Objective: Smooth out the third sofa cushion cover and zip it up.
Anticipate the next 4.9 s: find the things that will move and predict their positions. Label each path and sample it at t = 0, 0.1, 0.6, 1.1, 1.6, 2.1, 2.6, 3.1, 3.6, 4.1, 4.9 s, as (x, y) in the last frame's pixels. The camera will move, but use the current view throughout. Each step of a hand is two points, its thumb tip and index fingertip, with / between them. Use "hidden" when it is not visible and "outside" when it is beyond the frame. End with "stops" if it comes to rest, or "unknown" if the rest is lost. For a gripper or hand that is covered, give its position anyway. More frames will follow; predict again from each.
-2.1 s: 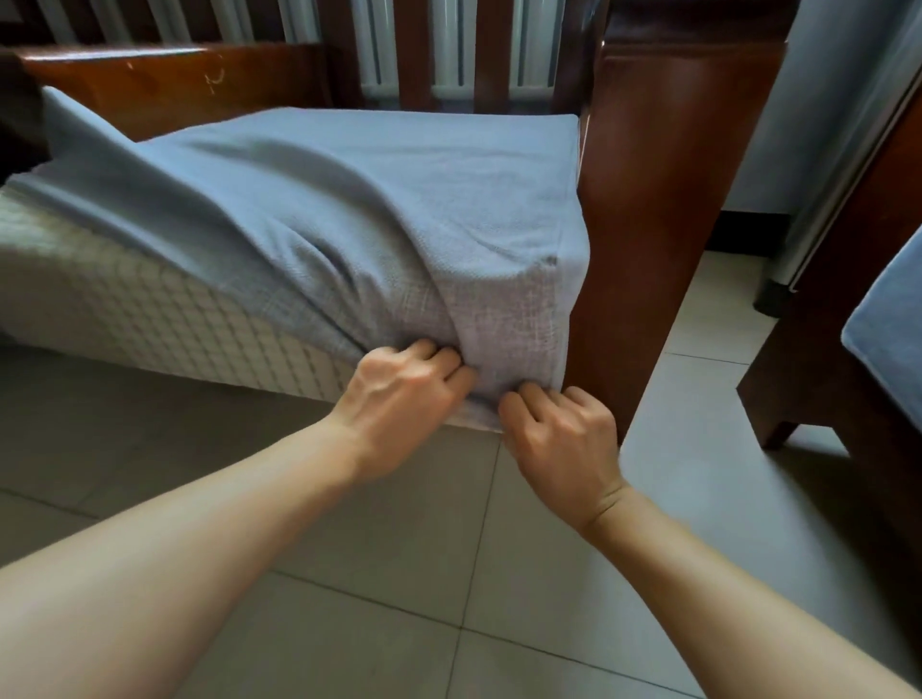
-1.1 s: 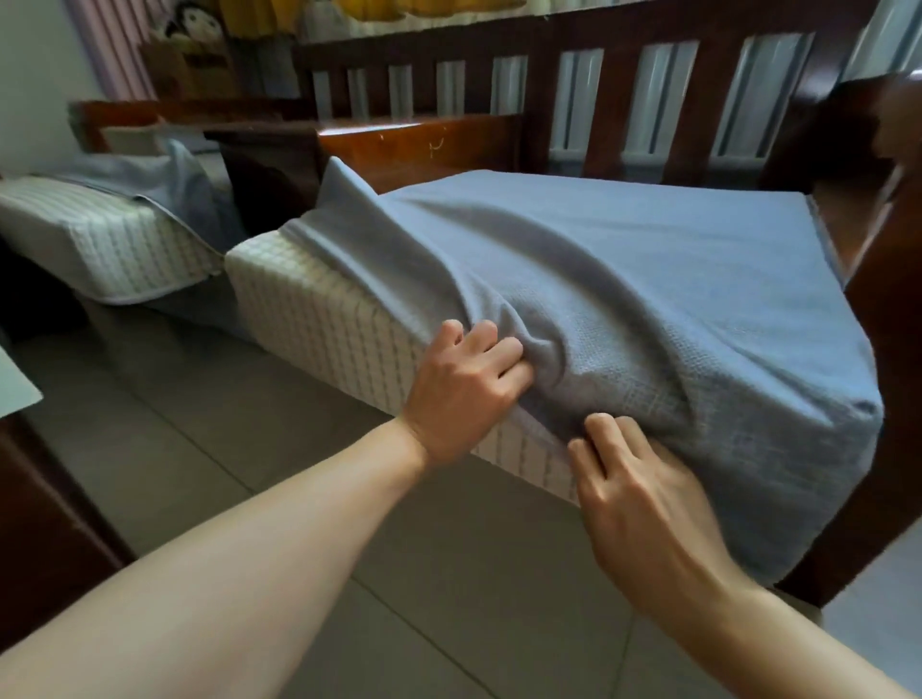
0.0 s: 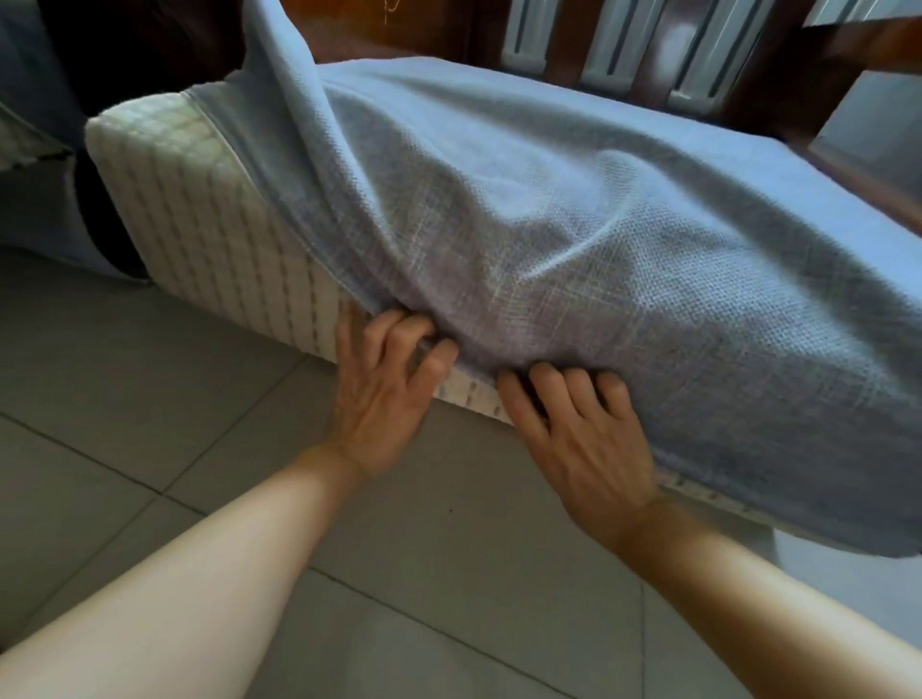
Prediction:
blue-grey fabric cushion cover: (576, 245) (582, 240) (615, 185) outside outside outside outside outside outside outside outside
cream checked sofa cushion: (252, 274) (259, 258) (284, 147) outside outside outside outside outside outside outside outside
left hand: (431, 363)/(445, 326) (434, 350)/(447, 321) (448, 277)/(463, 259) outside outside outside outside outside outside outside outside
right hand: (549, 393)/(520, 360) (540, 378)/(509, 349) (593, 294)/(565, 297) outside outside outside outside outside outside outside outside

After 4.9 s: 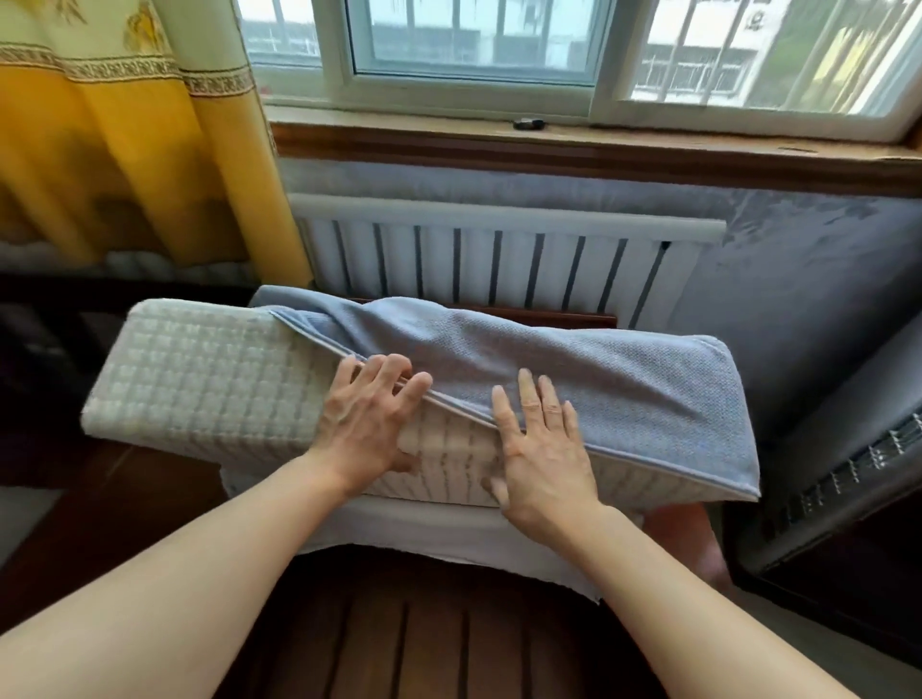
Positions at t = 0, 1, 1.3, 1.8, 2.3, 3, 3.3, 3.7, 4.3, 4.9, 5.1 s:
blue-grey fabric cushion cover: (511, 368) (406, 323) (412, 319) (389, 316) (379, 318) (318, 294) (319, 316) (283, 365) (268, 350) (357, 337) (384, 341)
cream checked sofa cushion: (303, 404) (356, 398) (356, 384) (332, 385) (308, 391) (267, 379) (293, 402) (272, 446) (265, 438) (313, 436) (357, 445)
left hand: (414, 492)/(416, 386) (255, 290)/(272, 299) (244, 288)/(260, 308) (251, 304)/(255, 311) (243, 313)/(250, 317) (172, 264)/(143, 314) (173, 418)/(144, 352) (181, 414)/(140, 398) (130, 376)/(136, 389) (227, 403)/(248, 361) (357, 410)/(365, 352)
right hand: (486, 464)/(496, 374) (271, 338)/(316, 296) (275, 331)/(312, 291) (262, 320)/(295, 286) (265, 313)/(290, 293) (271, 313)/(290, 291) (287, 314)/(285, 299) (187, 385)/(181, 396) (212, 379)/(196, 393) (353, 387)/(343, 381) (389, 396)/(385, 392)

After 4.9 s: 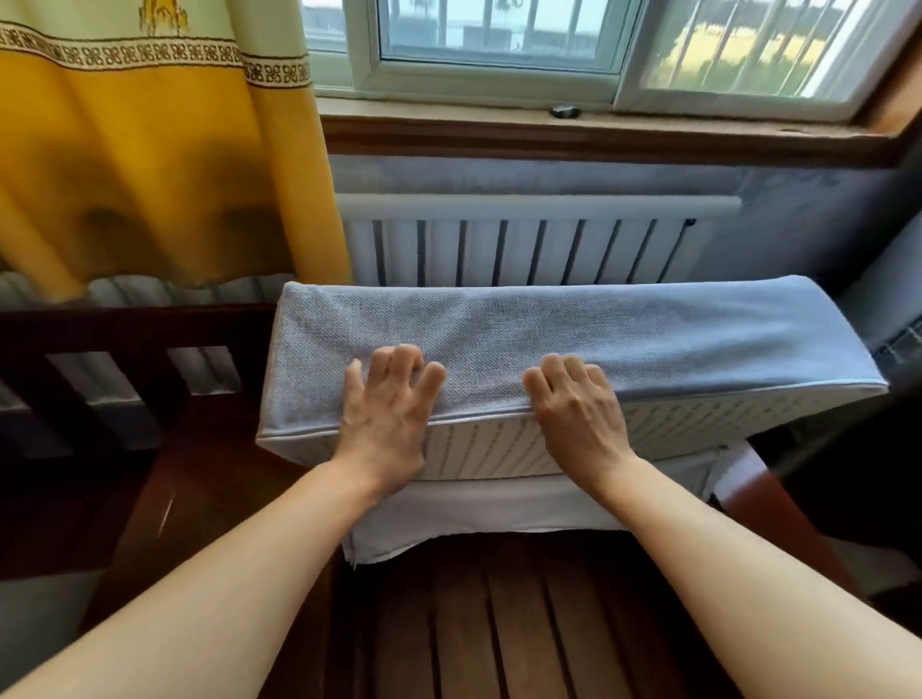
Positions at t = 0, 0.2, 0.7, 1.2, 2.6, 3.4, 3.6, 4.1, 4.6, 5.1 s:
blue-grey fabric cushion cover: (555, 339) (567, 340) (594, 350) (636, 362) (681, 342) (693, 348) (725, 374) (763, 401) (754, 399) (797, 384)
cream checked sofa cushion: (526, 447) (563, 448) (651, 440) (623, 452) (666, 437) (667, 439) (720, 458) (782, 488) (779, 478) (771, 447)
left hand: (402, 430)/(432, 380) (540, 414)/(542, 354) (596, 406)/(628, 371) (754, 414)/(777, 352) (741, 473)/(728, 448) (745, 486)/(736, 461) (791, 482)/(801, 476) (891, 473)/(890, 462) (891, 432)/(865, 433) (877, 400)/(852, 399)
right hand: (555, 391)/(539, 386) (593, 394)/(583, 390) (794, 397)/(766, 410) (902, 390)/(889, 388) (753, 459)/(756, 454) (756, 475)/(743, 478) (798, 462)/(777, 471) (823, 443)/(832, 450) (823, 452)/(817, 461) (784, 476)/(755, 465)

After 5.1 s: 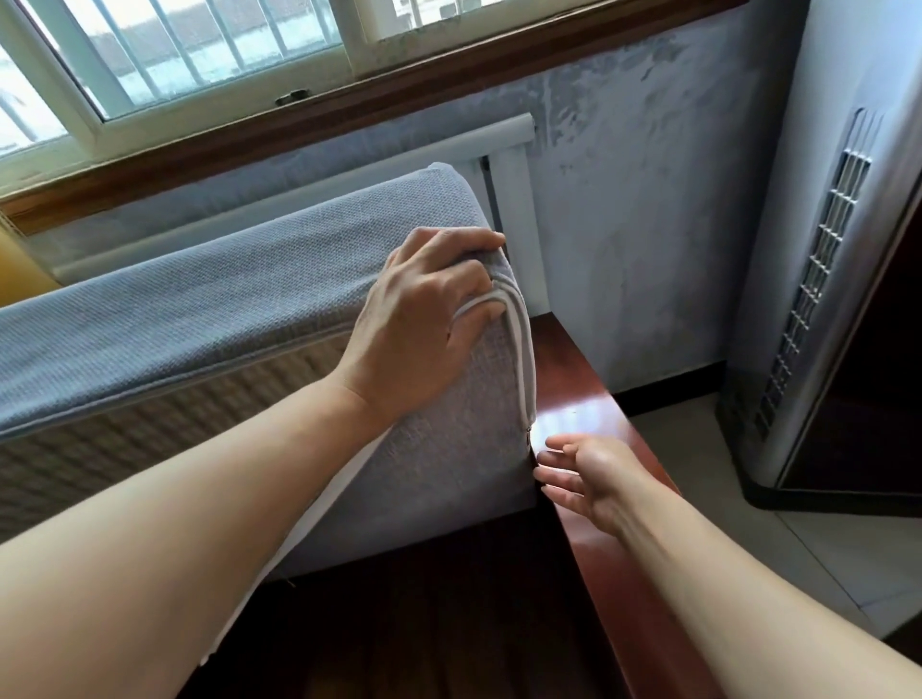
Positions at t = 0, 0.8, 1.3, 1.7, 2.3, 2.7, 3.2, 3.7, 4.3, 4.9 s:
blue-grey fabric cushion cover: (281, 310) (281, 301) (255, 312) (227, 301) (237, 310) (181, 318) (156, 344) (78, 353) outside outside
cream checked sofa cushion: (187, 425) (201, 418) (153, 423) (126, 423) (138, 432) (53, 452) outside outside outside outside
left hand: (502, 298)/(482, 309) (499, 275)/(482, 289) (503, 293)/(478, 302) (460, 342)/(467, 307) (456, 298)/(501, 304) (399, 349)/(374, 356) (182, 426)/(190, 417) (161, 422)/(165, 407) outside outside
right hand: (574, 454)/(547, 446) (525, 439)/(515, 444) (540, 366)/(539, 384) (536, 265)/(525, 293) (543, 268)/(536, 292) (517, 260)/(509, 294) (467, 259)/(460, 299) (259, 336)/(250, 374) outside outside

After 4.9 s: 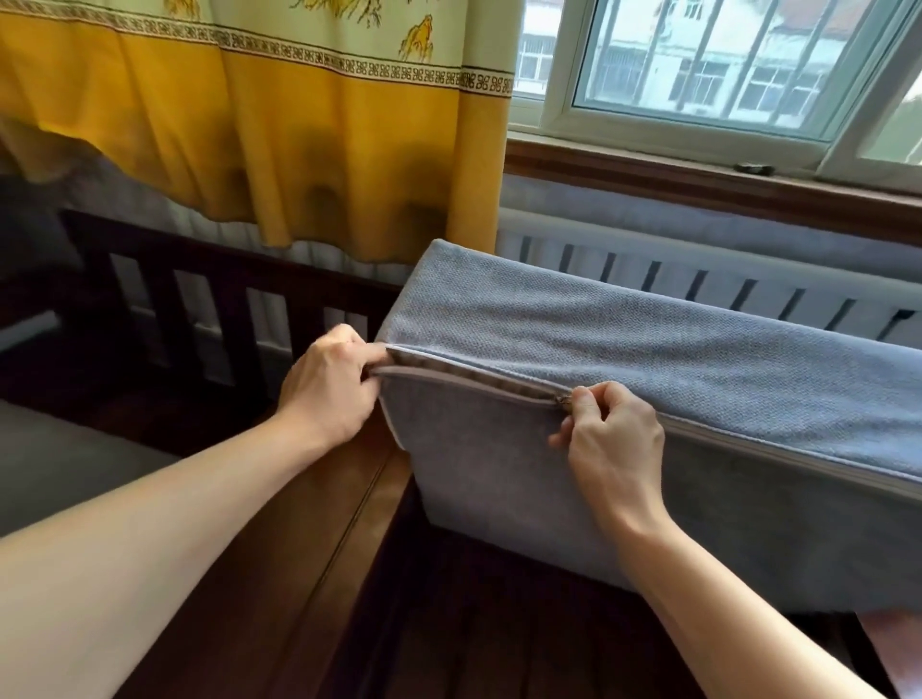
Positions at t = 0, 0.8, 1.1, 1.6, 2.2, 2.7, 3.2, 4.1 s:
blue-grey fabric cushion cover: (648, 411) (518, 388) (521, 397) (524, 400) (525, 391) (527, 393) (534, 400) (542, 407)
left hand: (385, 372)/(392, 365) (354, 386)/(380, 372) (357, 357)/(379, 375) (374, 366)/(364, 379) (381, 359)/(370, 373) (373, 363)/(357, 370) (369, 349)/(361, 363) (371, 371)/(356, 376)
right hand: (576, 384)/(563, 411) (376, 391)/(373, 369) (399, 390)/(392, 365) (407, 368)/(390, 360) (401, 363)/(403, 356) (416, 365)/(402, 359) (397, 379)/(397, 374) (403, 371)/(402, 368)

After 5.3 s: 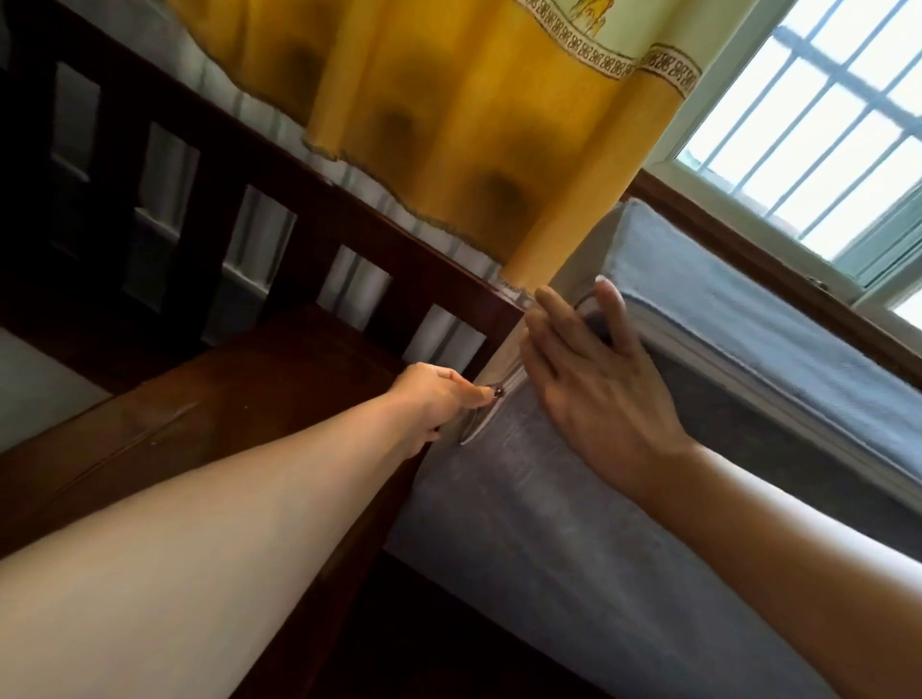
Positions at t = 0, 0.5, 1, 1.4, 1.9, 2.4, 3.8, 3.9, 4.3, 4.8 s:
blue-grey fabric cushion cover: (677, 468) (646, 445) (682, 436) (889, 423) (893, 510) outside outside outside outside outside
left hand: (499, 392)/(486, 396) (452, 440)/(435, 444) (461, 416)/(474, 399) (623, 356)/(643, 236) (813, 510)/outside (852, 625)/(907, 540) outside outside outside outside
right hand: (559, 370)/(547, 327) (522, 411)/(510, 354) (525, 379)/(526, 355) (721, 410)/(728, 319) outside outside outside outside outside outside

